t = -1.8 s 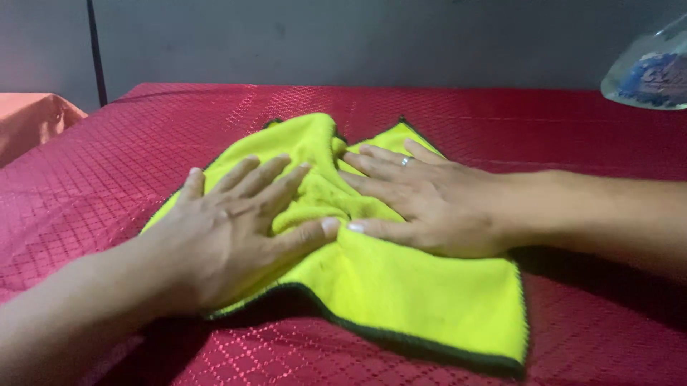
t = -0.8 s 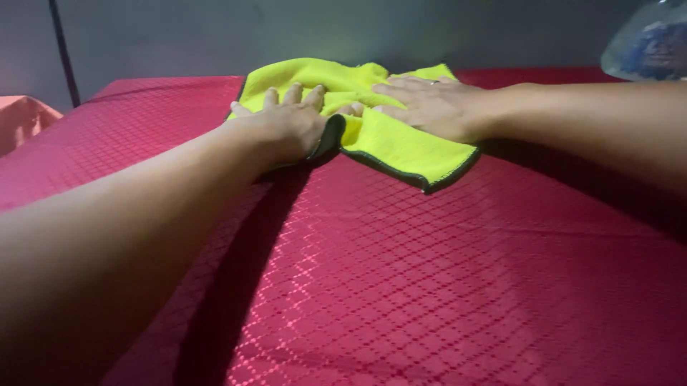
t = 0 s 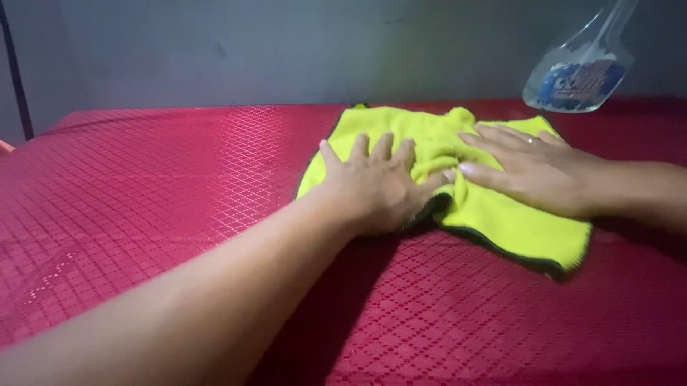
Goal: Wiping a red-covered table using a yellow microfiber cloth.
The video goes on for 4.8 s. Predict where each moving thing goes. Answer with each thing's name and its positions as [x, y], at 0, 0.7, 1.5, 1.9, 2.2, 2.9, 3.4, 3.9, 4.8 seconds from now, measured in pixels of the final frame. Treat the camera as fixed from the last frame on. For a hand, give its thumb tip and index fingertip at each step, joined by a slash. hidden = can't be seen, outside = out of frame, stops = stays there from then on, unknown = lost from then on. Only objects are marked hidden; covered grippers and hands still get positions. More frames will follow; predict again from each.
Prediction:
yellow microfiber cloth: [445, 177] [381, 228] [286, 174] [314, 144] [341, 134] [436, 148] [486, 184] [510, 257] [466, 148]
left hand: [451, 177]/[405, 139] [367, 249]/[376, 224] [275, 191]/[292, 157] [318, 142]/[272, 106] [342, 134]/[299, 101] [434, 155]/[391, 121] [495, 194]/[455, 147] [508, 294]/[464, 210] [459, 182]/[466, 157]
right hand: [470, 171]/[465, 132] [410, 235]/[384, 171] [328, 175]/[303, 140] [356, 155]/[333, 127] [370, 136]/[366, 104] [463, 152]/[463, 117] [517, 188]/[512, 144] [548, 259]/[527, 197] [483, 149]/[490, 113]

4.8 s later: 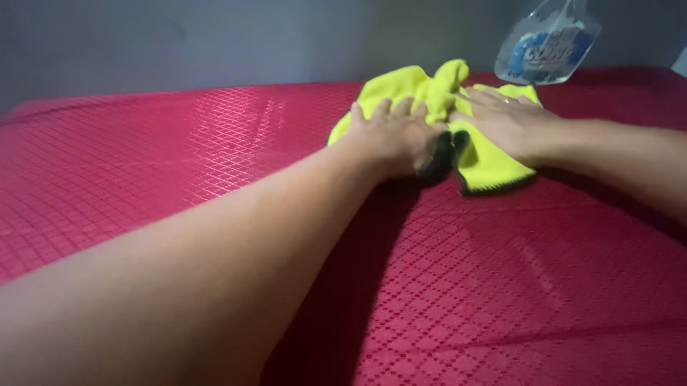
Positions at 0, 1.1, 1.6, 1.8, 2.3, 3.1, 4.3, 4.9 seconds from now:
yellow microfiber cloth: [442, 118] [337, 166] [391, 202] [420, 181] [410, 127] [323, 135] [363, 227] [369, 135]
left hand: [435, 144]/[441, 125] [327, 190]/[344, 159] [374, 222]/[400, 203] [414, 185]/[395, 147] [399, 133]/[382, 103] [298, 156]/[312, 136] [344, 279]/[323, 175] [360, 160]/[351, 117]
right hand: [457, 119]/[464, 89] [353, 162]/[357, 129] [421, 208]/[415, 165] [449, 188]/[439, 143] [423, 128]/[438, 96] [342, 133]/[349, 104] [392, 221]/[373, 164] [401, 163]/[364, 145]

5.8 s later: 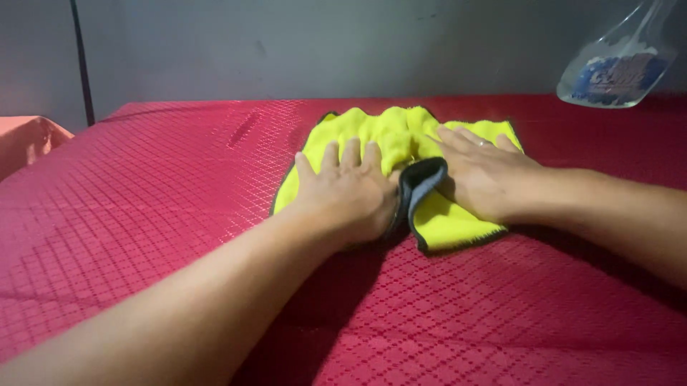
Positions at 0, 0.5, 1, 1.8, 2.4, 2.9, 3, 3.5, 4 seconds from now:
yellow microfiber cloth: [403, 166] [396, 211] [315, 202] [333, 127] [367, 147] [390, 209] [411, 220] [411, 189] [421, 133]
left hand: [400, 175]/[367, 151] [377, 247]/[403, 212] [277, 229]/[306, 189] [332, 124]/[296, 105] [358, 148]/[324, 135] [370, 214]/[381, 192] [390, 239]/[403, 212] [408, 206]/[396, 154] [423, 147]/[384, 108]
right hand: [427, 179]/[423, 144] [420, 213]/[400, 167] [353, 210]/[329, 164] [348, 132]/[358, 103] [382, 154]/[392, 126] [407, 208]/[405, 154] [434, 244]/[413, 172] [432, 198]/[413, 148] [446, 124]/[450, 109]

